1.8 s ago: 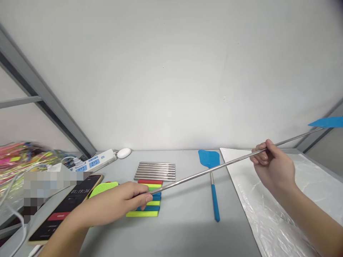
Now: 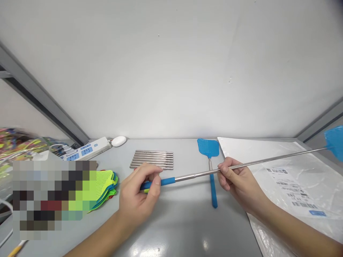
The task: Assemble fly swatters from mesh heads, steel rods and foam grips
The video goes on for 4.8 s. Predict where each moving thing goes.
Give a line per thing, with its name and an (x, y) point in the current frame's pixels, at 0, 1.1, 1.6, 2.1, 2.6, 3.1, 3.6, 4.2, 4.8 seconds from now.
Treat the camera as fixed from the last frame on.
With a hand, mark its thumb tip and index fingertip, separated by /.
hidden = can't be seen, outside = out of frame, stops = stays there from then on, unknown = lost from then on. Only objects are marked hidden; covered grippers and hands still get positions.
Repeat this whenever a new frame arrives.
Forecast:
blue telescopic fly swatter: (241, 166) (219, 147) (215, 147) (219, 153) (229, 158) (206, 150) (216, 161) (221, 176) (238, 162)
left hand: (158, 179)/(161, 174) (138, 159)/(123, 176) (122, 151)/(114, 169) (134, 157)/(123, 176) (150, 163)/(136, 180) (134, 154)/(121, 172) (155, 167)/(142, 187) (184, 202)/(192, 191) (196, 229)/(212, 217)
right hand: (221, 165)/(223, 172) (239, 140)/(233, 144) (243, 138)/(239, 142) (234, 145)/(231, 150) (226, 156)/(224, 159) (258, 137)/(241, 139) (243, 152)/(226, 146) (226, 169)/(207, 163) (230, 147)/(235, 163)

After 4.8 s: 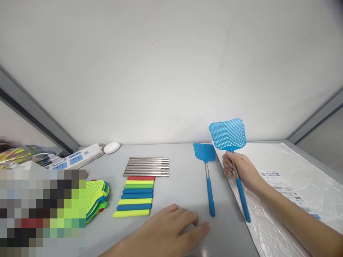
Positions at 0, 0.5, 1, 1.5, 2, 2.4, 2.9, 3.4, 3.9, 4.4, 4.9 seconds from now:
blue telescopic fly swatter: (235, 167) (236, 161) (224, 176) stops
left hand: (194, 243)/(210, 228) (197, 240)/(213, 224) (217, 224)/(225, 197) (219, 220)/(223, 199) (218, 213)/(224, 196) (218, 213)/(225, 197) (218, 214)/(226, 198) (219, 215)/(226, 199) stops
right hand: (226, 152)/(232, 168) (231, 147)/(234, 159) (218, 164)/(227, 177) (220, 167)/(228, 173) (221, 168)/(227, 181) (221, 169)/(226, 180) (222, 169)/(227, 181) (222, 170)/(228, 182) (221, 169)/(230, 184) (221, 169)/(230, 183) (220, 169)/(230, 181)

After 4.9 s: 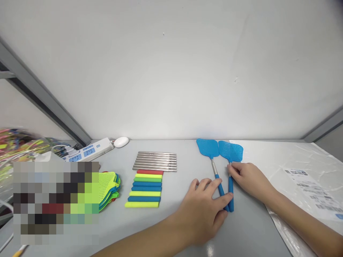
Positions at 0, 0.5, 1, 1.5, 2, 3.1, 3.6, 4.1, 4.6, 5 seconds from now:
neon yellow foam grip: (142, 204) (142, 204) (142, 204) (142, 204) (143, 222) (130, 228) outside outside outside outside
telescopic steel rod: hidden hidden hidden hidden (154, 156) (177, 214) outside outside outside outside
left hand: (228, 212)/(235, 197) (227, 212)/(234, 196) (229, 221)/(231, 196) (178, 239)/(180, 223) (131, 231)/(130, 231) (110, 244)/(117, 246) outside outside outside outside
right hand: (228, 166)/(239, 178) (227, 165)/(241, 177) (229, 172)/(241, 181) (215, 177)/(225, 176) (150, 154)/(155, 156) (187, 225)/(184, 215) outside outside outside outside

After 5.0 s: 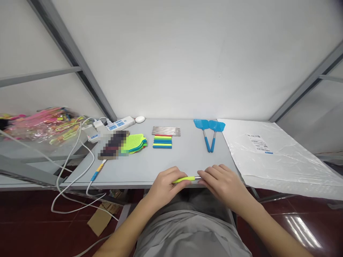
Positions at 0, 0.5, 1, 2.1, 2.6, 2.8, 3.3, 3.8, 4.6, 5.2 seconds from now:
neon yellow foam grip: (183, 179) (172, 181) (170, 181) (129, 171) (143, 161) (171, 157) (180, 165) stops
telescopic steel rod: (200, 178) (190, 182) (181, 179) (116, 154) (136, 146) (177, 146) (193, 156) (192, 156) (194, 159) (194, 159)
neon yellow mesh swatter head: (132, 142) (132, 142) (132, 142) (129, 148) (178, 118) (208, 127) (218, 144) (218, 144) (222, 148) (222, 148)
left hand: (189, 183)/(190, 182) (151, 152)/(174, 159) (151, 155)/(171, 164) (112, 157)/(123, 161) (134, 149)/(141, 155) (173, 152)/(176, 158) (187, 161)/(187, 165) (187, 161)/(188, 164) stops
right hand: (201, 181)/(200, 176) (195, 183)/(195, 182) (181, 180)/(184, 184) (142, 147)/(133, 148) (182, 120)/(182, 119) (205, 134)/(206, 130) (216, 147)/(214, 158) (215, 149)/(215, 162) (214, 149)/(214, 156) (210, 149)/(214, 161)

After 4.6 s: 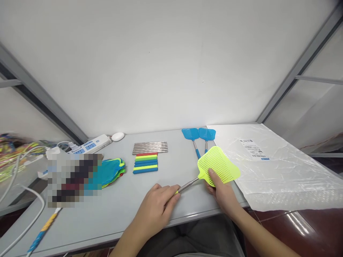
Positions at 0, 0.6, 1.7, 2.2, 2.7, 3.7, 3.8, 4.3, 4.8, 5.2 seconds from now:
neon yellow foam grip: (170, 196) (171, 194) hidden hidden outside outside outside outside outside outside
telescopic steel rod: (186, 186) (186, 186) (210, 202) (211, 220) (202, 232) (215, 228) (221, 226) outside (265, 226) (269, 223)
neon yellow mesh swatter head: (218, 167) (217, 168) (264, 196) (311, 239) hidden hidden hidden hidden hidden hidden
left hand: (178, 196)/(183, 192) (179, 193)/(182, 190) (210, 211)/(212, 213) (211, 233)/(199, 240) (206, 241)/(193, 247) (153, 244)/(131, 256) (166, 247)/outside outside (103, 256)/(94, 253) (89, 246)/outside
right hand: (209, 170)/(210, 177) (205, 172)/(211, 186) (216, 198)/(223, 207) (225, 212)/(223, 213) (227, 207)/(235, 236) (300, 190)/(312, 225) (282, 196)/(294, 226) (239, 236)/outside (284, 195)/(313, 225) (302, 184)/(322, 214)

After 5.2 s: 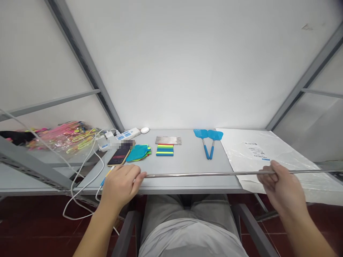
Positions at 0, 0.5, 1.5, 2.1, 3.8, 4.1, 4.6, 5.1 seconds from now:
neon yellow foam grip: (126, 183) (136, 189) (166, 199) (162, 201) (129, 183) (123, 184) (150, 187) (166, 190)
telescopic steel rod: (238, 173) (234, 178) (258, 199) (257, 208) (208, 175) (208, 178) (206, 181) (211, 182)
neon yellow mesh swatter head: hidden hidden hidden hidden (325, 168) (317, 176) (275, 175) (276, 170)
left hand: (143, 173)/(138, 181) (124, 170)/(127, 179) (160, 185)/(148, 202) (151, 187)/(144, 206) unknown
right hand: (270, 161)/(281, 180) (273, 166)/(277, 176) (226, 189)/(232, 206) (231, 197)/(243, 212) (280, 166)/(269, 168) (284, 168)/(279, 171) (246, 173)/(240, 174) (250, 172)/(237, 167)

